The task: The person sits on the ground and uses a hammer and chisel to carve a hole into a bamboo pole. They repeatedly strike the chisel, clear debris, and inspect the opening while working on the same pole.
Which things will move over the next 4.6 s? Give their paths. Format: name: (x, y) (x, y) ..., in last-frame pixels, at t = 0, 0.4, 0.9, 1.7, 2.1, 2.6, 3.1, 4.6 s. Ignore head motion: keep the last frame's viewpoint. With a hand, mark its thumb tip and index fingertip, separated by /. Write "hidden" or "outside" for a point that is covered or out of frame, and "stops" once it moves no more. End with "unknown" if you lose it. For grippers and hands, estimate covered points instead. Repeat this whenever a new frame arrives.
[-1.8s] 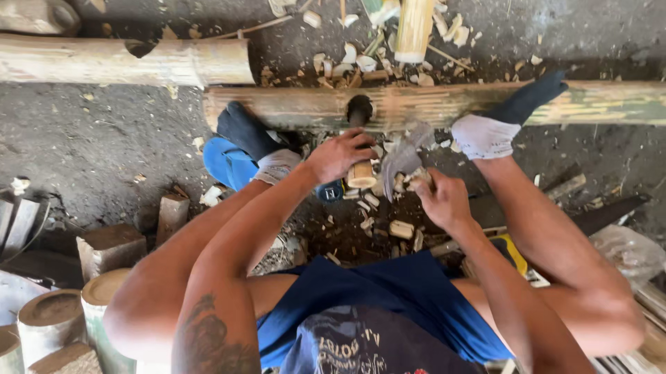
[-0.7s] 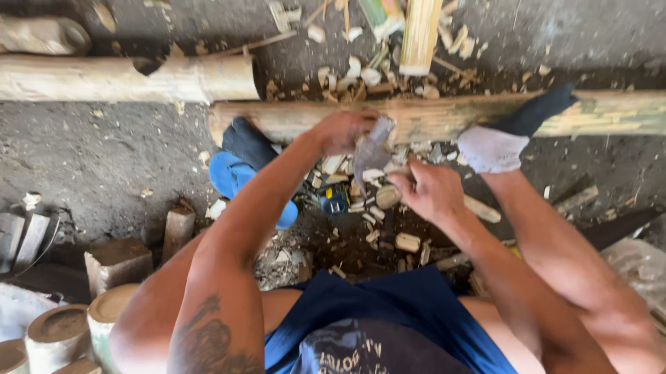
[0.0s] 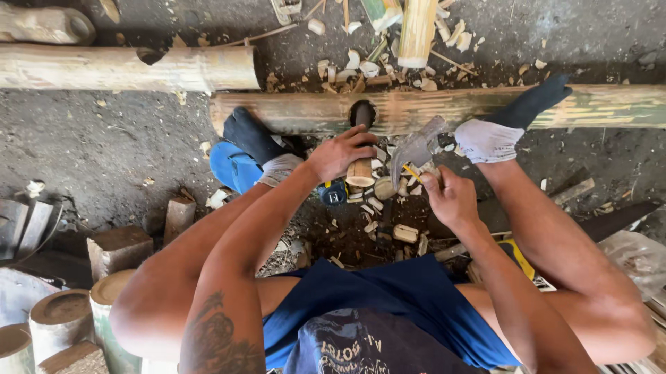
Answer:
claw hammer with wooden handle: (427, 168) (396, 162) (399, 136) (423, 139) (396, 137) (409, 181) (409, 187) (429, 168)
chisel with wooden handle: (361, 149) (361, 125) (357, 153) (359, 148) (361, 111) (361, 210) (368, 192) (368, 192)
yellow pencil: (413, 172) hidden hidden (415, 170) (412, 169) (409, 168) hidden (447, 189)
short greenish bamboo tube: (381, 10) (381, 10) (381, 10) (381, 10) (381, 10) (381, 10) (381, 10) outside
left hand: (351, 159)/(374, 151) (360, 147)/(378, 123) (357, 154)/(373, 138) (360, 168)/(377, 155) (367, 130)/(380, 104) (350, 207)/(375, 203) (356, 149)/(367, 134) (369, 35)/outside
right hand: (421, 176)/(434, 183) (388, 173)/(405, 171) (398, 143)/(401, 145) (420, 149)/(421, 158) (393, 138)/(404, 147) (411, 182)/(416, 183) (392, 135)/(394, 132) (401, 179)/(401, 153)

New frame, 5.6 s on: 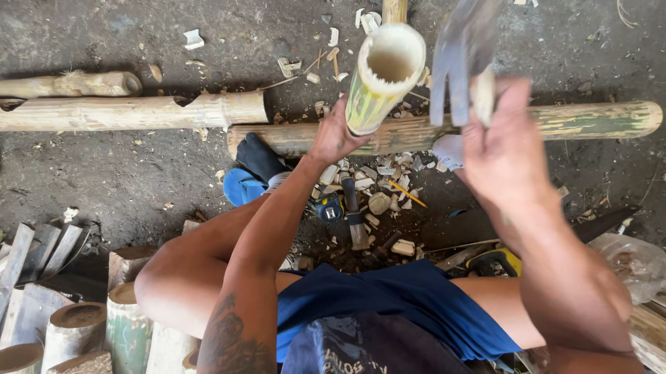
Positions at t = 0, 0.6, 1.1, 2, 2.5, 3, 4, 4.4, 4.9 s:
claw hammer with wooden handle: (479, 88) (428, 98) (445, 117) (524, 76) (396, 194) (384, 207) stops
short greenish bamboo tube: (377, 91) (350, 107) (365, 103) (371, 98) (366, 91) (347, 89) (320, 74) (337, 70) (313, 34)
left hand: (368, 137)/(348, 93) (384, 124)/(343, 62) (391, 128)/(361, 53) (386, 116)/(361, 56) (391, 116)/(357, 49) (386, 140)/(348, 51) (396, 125)/(372, 44) (327, 68)/(352, 69) (329, 89)/(318, 80)
right hand: (470, 115)/(487, 100) (443, 121)/(455, 106) (456, 130)/(478, 105) (458, 117)/(462, 106) (392, 201)/(396, 192) (414, 70)/(377, 63) (425, 57)/(379, 52) (469, 37)/(417, 60) (340, 108)/(340, 105)

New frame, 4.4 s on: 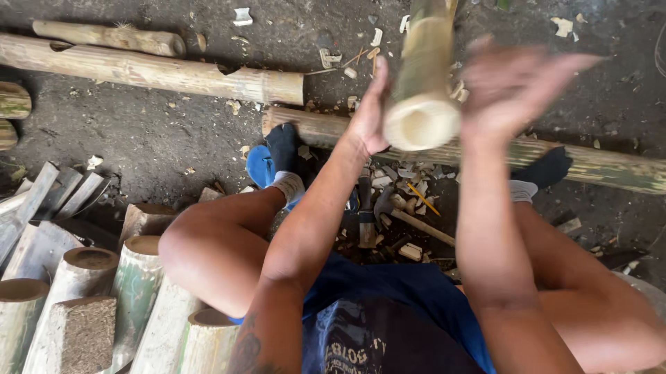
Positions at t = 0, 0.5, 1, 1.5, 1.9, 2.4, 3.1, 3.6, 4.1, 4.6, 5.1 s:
yellow pencil: (424, 199) (424, 199) (424, 199) (424, 199) (424, 199) (424, 199) (409, 195) (416, 191) (412, 138) (414, 139) (432, 120)
long bamboo pole with round hole: (458, 151) (458, 151) (458, 151) (445, 147) (387, 141) (353, 148) (308, 144) (308, 145) (307, 142) (307, 144) (310, 149)
short greenish bamboo tube: (425, 73) (384, 22) (381, 6) (374, 41) stops
left hand: (392, 64)/(411, 67) (376, 82)/(362, 70) (375, 116)/(364, 103) (385, 159)/(409, 138) (321, 155)/(334, 123) (368, 167)/(387, 130) (365, 174)/(373, 133) (367, 172)/(377, 131) (367, 167)/(377, 130) (366, 166)/(377, 128) (374, 169)/(377, 134)
right hand: (568, 58)/(498, 73) (383, 104)/(381, 100) (368, 91)/(385, 79) (410, 136)/(417, 128) (434, 167)/(448, 132) (423, 175)/(433, 136) (403, 210)/(410, 207) (419, 204)/(424, 200) (399, 145)/(399, 144) (398, 146)/(401, 148) (423, 121)/(435, 115)

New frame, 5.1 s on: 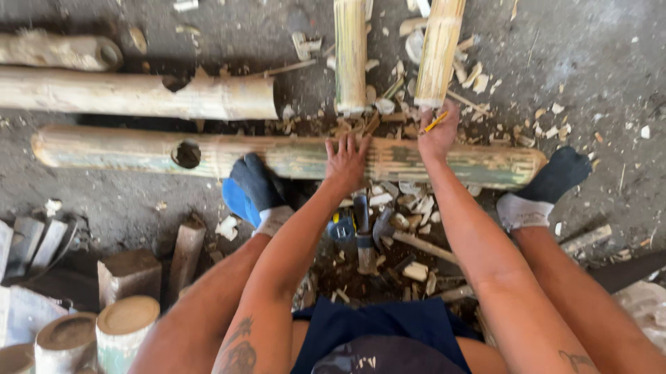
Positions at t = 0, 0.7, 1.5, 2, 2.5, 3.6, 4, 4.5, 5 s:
yellow pencil: (435, 123) (428, 156) (419, 200) hidden hidden hidden hidden (422, 200) (390, 225)
short yellowish bamboo tube: (439, 50) (455, 87) (562, 214) (524, 197) (521, 193) (534, 180) (526, 176) (539, 169) (543, 186)
left hand: (366, 181)/(368, 137) (383, 113)/(382, 112) (524, 247)/(528, 134) (504, 234)/(515, 131) (509, 224)/(517, 126) (501, 208)/(502, 121) (496, 206)/(495, 119) (498, 201)/(496, 117) (499, 210)/(498, 125)
right hand: (424, 113)/(439, 104) (469, 109)/(435, 102) (394, 190)/(401, 160) (412, 155)/(406, 135) (407, 158)/(406, 141) (401, 163)/(400, 150) (401, 162)/(402, 147) (416, 180)/(421, 163) (378, 208)/(383, 197)

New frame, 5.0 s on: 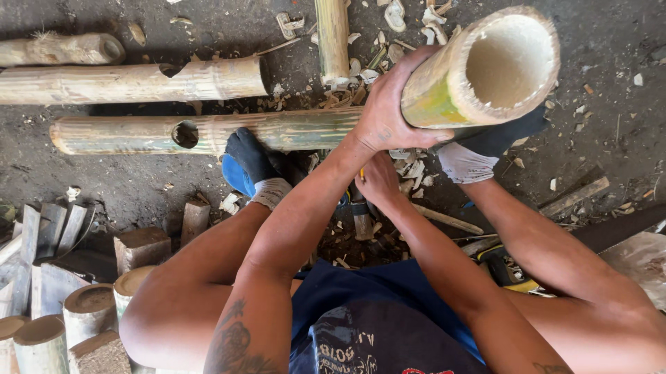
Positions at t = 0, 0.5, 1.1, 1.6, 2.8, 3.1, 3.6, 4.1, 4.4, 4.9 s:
claw hammer with wooden handle: (432, 214) (432, 214) (432, 214) (432, 214) (432, 214) (432, 214) (432, 214) (391, 209) (390, 194) (410, 164)
chisel with wooden handle: (360, 211) (360, 211) (360, 211) (360, 211) (360, 211) (360, 211) (360, 211) (360, 211) (359, 205) (376, 116)
yellow pencil: (362, 175) (383, 163) hidden hidden hidden (422, 120) (393, 165) (402, 176) stops
short yellowish bamboo tube: (456, 85) (449, 100) (449, 86) (445, 48) outside (411, 8) (390, 18) (407, 32) stops
left hand: (446, 135)/(431, 49) (446, 145)/(432, 61) (444, 134)/(429, 49) (441, 111)/(419, 24) (431, 21)/outside (412, 76)/(382, 25) (394, 65)/(368, 47) (354, 181)/(362, 175) (357, 216)/(372, 217) (386, 144)/(379, 106)
right hand: (356, 165)/(359, 154) (375, 156)/(378, 163) (404, 134)/(404, 122) (405, 117)/(407, 106) (392, 94)/(393, 96) (414, 113)/(412, 125) (399, 175)/(401, 166) (397, 211)/(399, 197) (410, 186)/(414, 180) (418, 157)/(419, 157)

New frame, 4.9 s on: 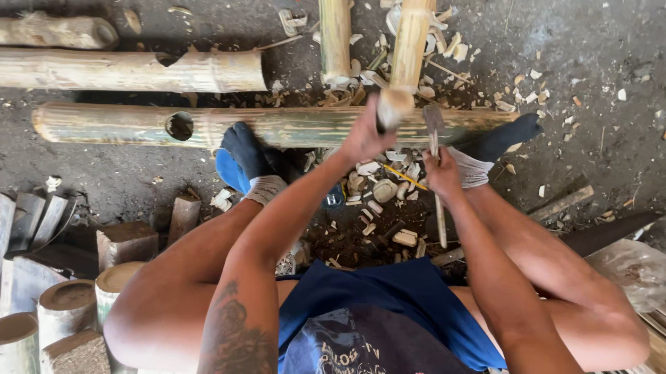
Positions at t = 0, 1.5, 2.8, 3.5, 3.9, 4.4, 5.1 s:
claw hammer with wooden handle: (435, 156) (518, 125) outside outside (500, 144) (481, 108) (465, 105)
chisel with wooden handle: (389, 112) (449, 95) (462, 107) (462, 103) (452, 123) (447, 127) (429, 95)
left hand: (398, 140)/(393, 103) (450, 118)/(463, 80) (452, 128)/(459, 104) (446, 126)/(455, 98) (450, 144)/(467, 113) (477, 142)/(482, 106) (452, 95)/(442, 63)
right hand: (426, 156)/(426, 157) (505, 143)/(512, 135) outside (562, 150)/(566, 144) (488, 151)/(490, 146) (474, 101)/(470, 104) (448, 104)/(458, 102)

